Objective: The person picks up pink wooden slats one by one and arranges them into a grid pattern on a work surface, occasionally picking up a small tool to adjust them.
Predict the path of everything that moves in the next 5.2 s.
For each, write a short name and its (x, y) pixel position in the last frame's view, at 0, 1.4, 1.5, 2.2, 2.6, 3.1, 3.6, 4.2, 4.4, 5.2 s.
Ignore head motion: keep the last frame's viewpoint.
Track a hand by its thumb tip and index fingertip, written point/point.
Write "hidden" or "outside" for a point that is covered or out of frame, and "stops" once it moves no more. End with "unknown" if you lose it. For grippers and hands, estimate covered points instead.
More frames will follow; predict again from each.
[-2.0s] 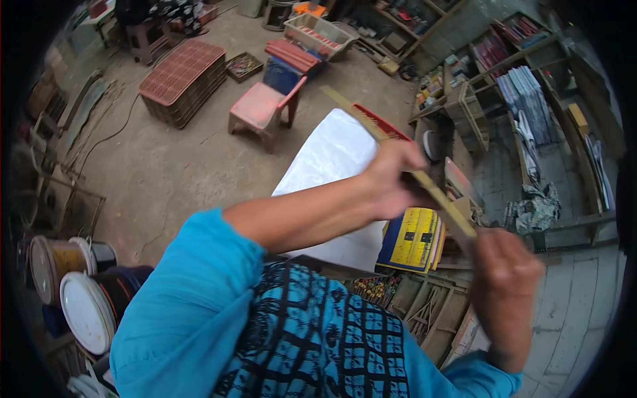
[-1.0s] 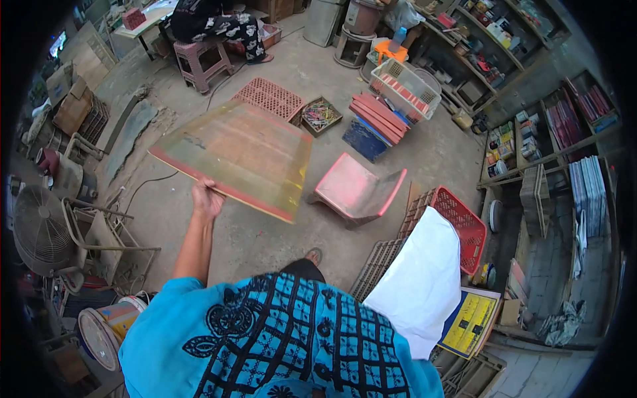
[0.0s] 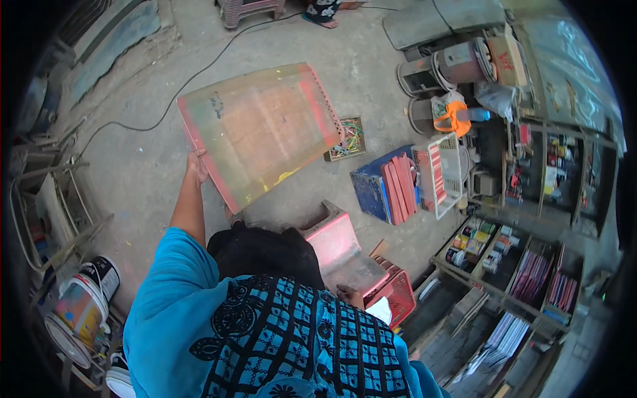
left hand: (204, 148)/(214, 145) (286, 191)/(283, 182) (286, 188)/(283, 179) (248, 184)/(237, 174) (194, 191)/(193, 191) (298, 138)/(297, 123) (308, 134)/(306, 120) (309, 134)/(307, 120) (308, 135)/(306, 120) (355, 145)/(356, 145)
right hand: (338, 292)/(339, 287) (349, 180)/(344, 171) (348, 178)/(342, 170) (346, 164)/(346, 154) (332, 141)/(332, 131) (338, 152)/(337, 150) (333, 150)/(332, 147) (343, 144)/(344, 142) (341, 147)/(343, 147) (358, 155)/(357, 155)

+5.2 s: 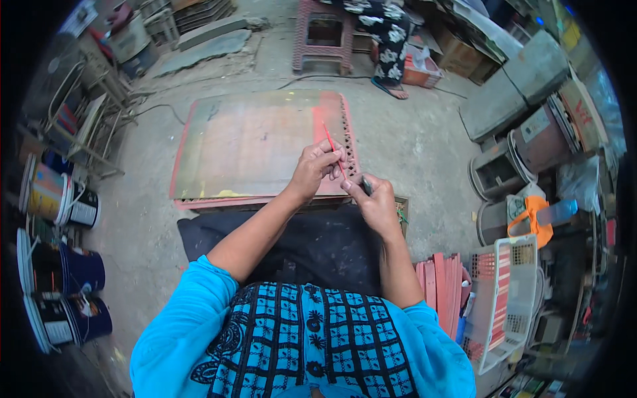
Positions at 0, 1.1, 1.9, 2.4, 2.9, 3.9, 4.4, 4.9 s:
large worn board with pink edges: (261, 144) (263, 145) (268, 144) (272, 152) stops
flat metal wrench tool: (365, 186) (347, 167) (322, 171) (302, 175) (318, 146) (321, 143) (301, 175) (317, 161)
thin red pin: (333, 149) hidden hidden (268, 93) (285, 78) (290, 77) (293, 76) (296, 77)
left hand: (338, 154)/(343, 157) (185, 164)/(183, 160) (180, 162)/(180, 162) (270, 90)/(272, 93) (288, 77)/(289, 80) (293, 82)/(294, 87) (296, 83)/(295, 85) (298, 83)/(297, 84)
right hand: (348, 186)/(351, 190) (347, 167)/(354, 167) (360, 153)/(363, 157) (334, 171)/(319, 174) (341, 163)/(327, 167) (336, 161)/(335, 159) (310, 186)/(304, 187) (326, 182)/(330, 176)

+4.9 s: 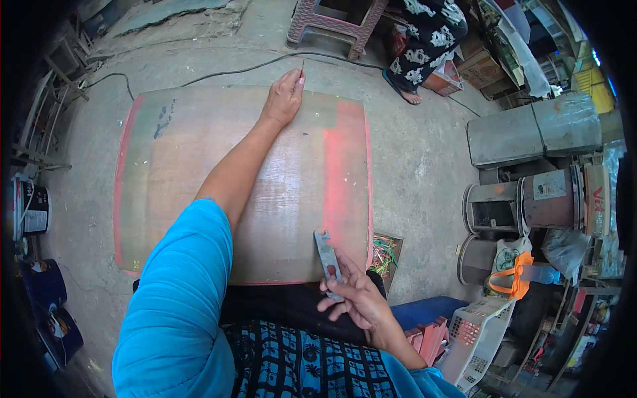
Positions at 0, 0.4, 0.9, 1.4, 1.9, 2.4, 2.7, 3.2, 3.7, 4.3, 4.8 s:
flat metal wrench tool: (329, 265) (361, 182) (348, 88) (333, 52) (334, 54) (338, 43) (374, 52) (386, 226) (337, 231) stops
left hand: (303, 79)/(300, 79) (301, 77)/(300, 78) (306, 79)/(304, 77) (306, 79)/(305, 78) (304, 80)/(303, 79) (306, 81)/(304, 79) (302, 83)/(302, 81) (268, 85)/(261, 72) (215, 194)/(212, 168) (227, 224)/(232, 206) (210, 234)/(213, 214)
right hand: (334, 280)/(335, 253) (381, 206)/(376, 208) (376, 111)/(369, 115) (367, 60)/(366, 68) (369, 60)/(366, 72) (379, 60)/(379, 67) (371, 68)/(369, 79) (401, 236)/(393, 243) (394, 264)/(394, 260) (453, 360)/(453, 363) (456, 363)/(456, 363)

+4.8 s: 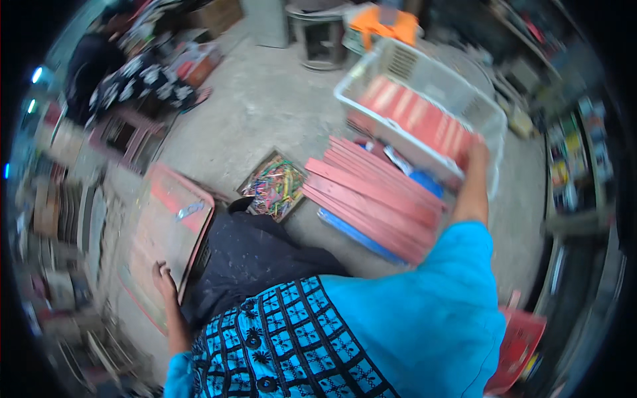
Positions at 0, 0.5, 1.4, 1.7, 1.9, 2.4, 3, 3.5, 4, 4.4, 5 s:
bunch of three pink wooden slats: hidden (464, 143) (193, 183) (155, 238) (148, 241) (143, 196) (145, 192) (142, 195) (146, 193) (143, 195) (140, 194)
left hand: (164, 277)/(160, 270) (178, 278)/(174, 272) (181, 217)/(209, 206) (161, 250)/(175, 229) (156, 254)/(154, 237) (164, 252)/(161, 243) (164, 248)/(165, 239) (170, 244)/(171, 236) (147, 229)/(137, 231) (146, 223)/(136, 222) (142, 234)/(130, 234)
right hand: (458, 136)/(464, 136) (466, 139)/(469, 144) (214, 167)/(194, 144) (160, 218)/(157, 209) (155, 244)/(154, 225) (150, 192)/(140, 190) (151, 188)/(141, 189) (151, 191)/(137, 183) (162, 171)/(160, 159) (162, 170)/(161, 161) (226, 140)/(219, 121)

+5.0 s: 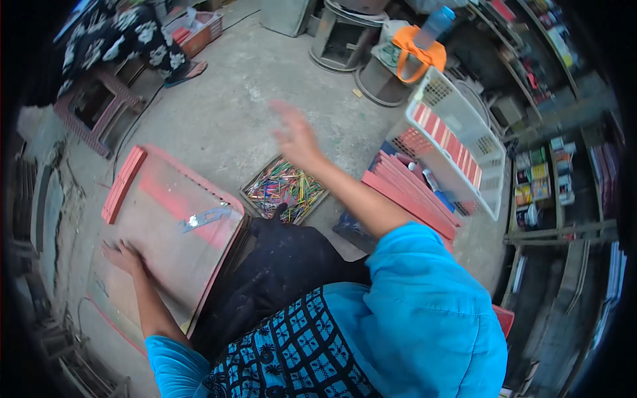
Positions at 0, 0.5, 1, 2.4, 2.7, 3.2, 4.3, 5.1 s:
bunch of four pink wooden slats: hidden (407, 117) (406, 125) (405, 113) (409, 112) (421, 114) (475, 100) (234, 305)
left hand: (118, 240)/(102, 240) (136, 321)/(120, 311) (155, 371)/(140, 367) (178, 385)/(167, 383) (179, 378)/(168, 377) (176, 371)/(165, 371) (148, 326)/(136, 313) (200, 328)/(213, 283)
right hand: (276, 131)/(274, 104) (426, 101)/(431, 97) (408, 105)/(411, 111) (406, 95)/(407, 97) (416, 90)/(420, 89) (427, 90)/(441, 89) (510, 92)/(508, 82) (184, 265)/(162, 260)

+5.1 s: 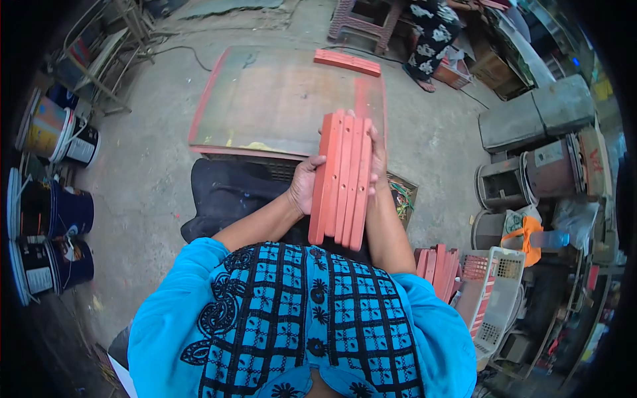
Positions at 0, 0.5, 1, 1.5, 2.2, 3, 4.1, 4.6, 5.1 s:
bunch of four pink wooden slats: (341, 179) (293, 144) (320, 94) (332, 94) (342, 97) (339, 103) (344, 82) (340, 83) (336, 80)
left hand: (321, 152)/(359, 157) (276, 138)/(301, 123) (297, 116)/(291, 102) (303, 106)/(296, 81) (305, 104)/(302, 93) (313, 108)/(304, 96) (314, 86)/(307, 63) (307, 85)/(304, 63) (295, 77)/(286, 57)
right hand: (379, 129)/(354, 112) (288, 166)/(317, 127) (329, 118)/(335, 80) (347, 112)/(346, 86) (361, 121)/(365, 116) (350, 113)/(359, 92) (374, 97)/(385, 77) unknown

